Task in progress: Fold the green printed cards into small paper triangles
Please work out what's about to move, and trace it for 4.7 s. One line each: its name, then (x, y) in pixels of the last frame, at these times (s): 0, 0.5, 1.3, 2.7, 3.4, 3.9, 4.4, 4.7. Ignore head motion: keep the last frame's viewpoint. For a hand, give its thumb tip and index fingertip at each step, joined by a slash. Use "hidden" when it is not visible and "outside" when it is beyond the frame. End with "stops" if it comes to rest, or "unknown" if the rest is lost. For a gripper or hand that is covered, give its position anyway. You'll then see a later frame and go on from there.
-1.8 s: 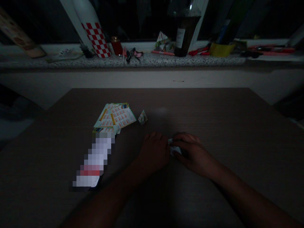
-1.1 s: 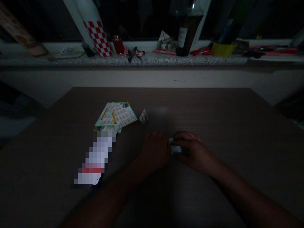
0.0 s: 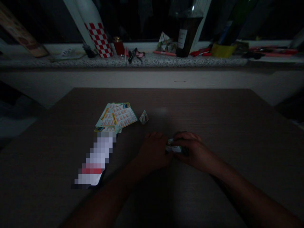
green printed card: (174, 147) (172, 147) (175, 143) (177, 146) (182, 140) (178, 147) (177, 150) (176, 155)
left hand: (172, 152)/(166, 146) (159, 145)/(160, 144) (170, 148)/(170, 149) (175, 150)/(172, 154) (154, 137)/(153, 140) (172, 150)/(175, 147) (173, 151)/(174, 148) (172, 154)/(171, 146)
right hand: (177, 154)/(170, 146) (177, 154)/(170, 146) (182, 152)/(179, 152) (181, 155)/(180, 157) (191, 147)/(192, 150) (186, 151)/(184, 152) (180, 149)/(181, 147) (180, 149)/(181, 150)

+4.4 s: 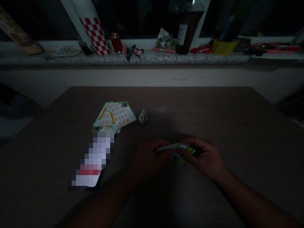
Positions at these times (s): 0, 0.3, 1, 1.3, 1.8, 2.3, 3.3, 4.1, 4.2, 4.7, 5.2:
green printed card: (176, 151) (175, 155) (175, 159) (172, 147) (176, 149) (177, 153) (178, 156) stops
left hand: (172, 151)/(173, 148) (171, 154)/(170, 146) (171, 147)/(170, 145) (164, 138)/(168, 144) (172, 146)/(175, 149) (173, 146)/(176, 151) (174, 147)/(177, 154) stops
right hand: (179, 149)/(180, 147) (180, 149)/(180, 150) (178, 170)/(174, 153) (176, 152)/(175, 151) (175, 150)/(181, 155) (176, 149)/(177, 153) (179, 149)/(178, 157) (179, 149)/(178, 158) (179, 150)/(178, 157) (180, 149)/(179, 158) (180, 149)/(181, 159)

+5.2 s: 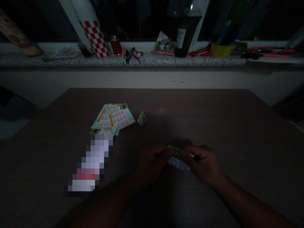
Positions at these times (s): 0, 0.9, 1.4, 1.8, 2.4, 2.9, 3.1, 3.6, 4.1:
green printed card: (178, 159) (182, 168) (177, 150) (177, 150) (172, 146) (167, 143) (168, 149) (171, 150) (173, 152)
left hand: (174, 151)/(176, 159) (177, 165)/(170, 173) (171, 149)/(171, 159) (169, 149)/(171, 155) (166, 145)/(169, 149) (161, 141)/(162, 146) (163, 145)/(163, 151) (163, 148)/(164, 140) (169, 154)/(170, 154)
right hand: (180, 152)/(180, 162) (179, 159)/(190, 170) (175, 155)/(177, 166) (175, 156)/(181, 170) (182, 145)/(180, 168) (182, 152)/(179, 138) (180, 154)/(174, 150) (181, 153)/(174, 152) (180, 155)/(177, 154)

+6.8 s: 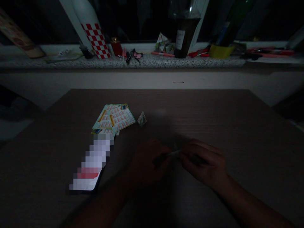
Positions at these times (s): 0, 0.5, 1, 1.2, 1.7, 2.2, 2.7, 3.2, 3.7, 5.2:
green printed card: (175, 152) (178, 154) (174, 149) (174, 151) (174, 149) (172, 146) (169, 144) (176, 143) (175, 146) (172, 149)
left hand: (170, 157)/(172, 157) (173, 165)/(176, 167) (166, 149)/(166, 149) (171, 156)/(169, 158) (170, 152)/(168, 161) (173, 150)/(169, 150) (170, 149)/(167, 148) (176, 158)/(174, 149) (162, 159)/(176, 142) (161, 159)/(175, 151)
right hand: (182, 155)/(181, 156) (185, 148)/(186, 152) (178, 154)/(182, 157) (180, 153)/(180, 154) (190, 142)/(187, 140) (178, 150)/(178, 149) (182, 146)/(182, 139) (178, 148)/(176, 138) (182, 145)/(181, 131) (179, 149)/(175, 147)

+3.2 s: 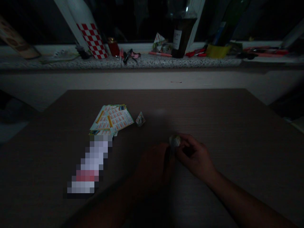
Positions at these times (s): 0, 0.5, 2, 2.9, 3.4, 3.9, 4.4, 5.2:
green printed card: (174, 143) (174, 146) (171, 149) stops
left hand: (174, 158)/(172, 149) (160, 159)/(175, 143) (160, 159)/(173, 151) (162, 156)/(169, 151) (163, 150)/(163, 150) (164, 148)/(163, 147) stops
right hand: (177, 148)/(175, 138) (181, 145)/(179, 131) (177, 149)/(173, 147) (175, 157)/(170, 148) (176, 158)/(169, 147) (176, 156)/(169, 148) (173, 154)/(169, 147) (175, 156)/(169, 148)

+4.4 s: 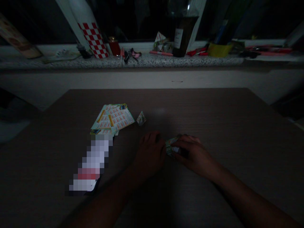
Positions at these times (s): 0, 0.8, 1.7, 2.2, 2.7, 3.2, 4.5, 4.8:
right hand: (173, 154)/(170, 146) (176, 155)/(170, 147) (171, 150)/(170, 150) (173, 154)/(171, 154) (174, 157)/(170, 153) (175, 155)/(171, 153) (174, 154)/(170, 151) (172, 152)/(168, 148)

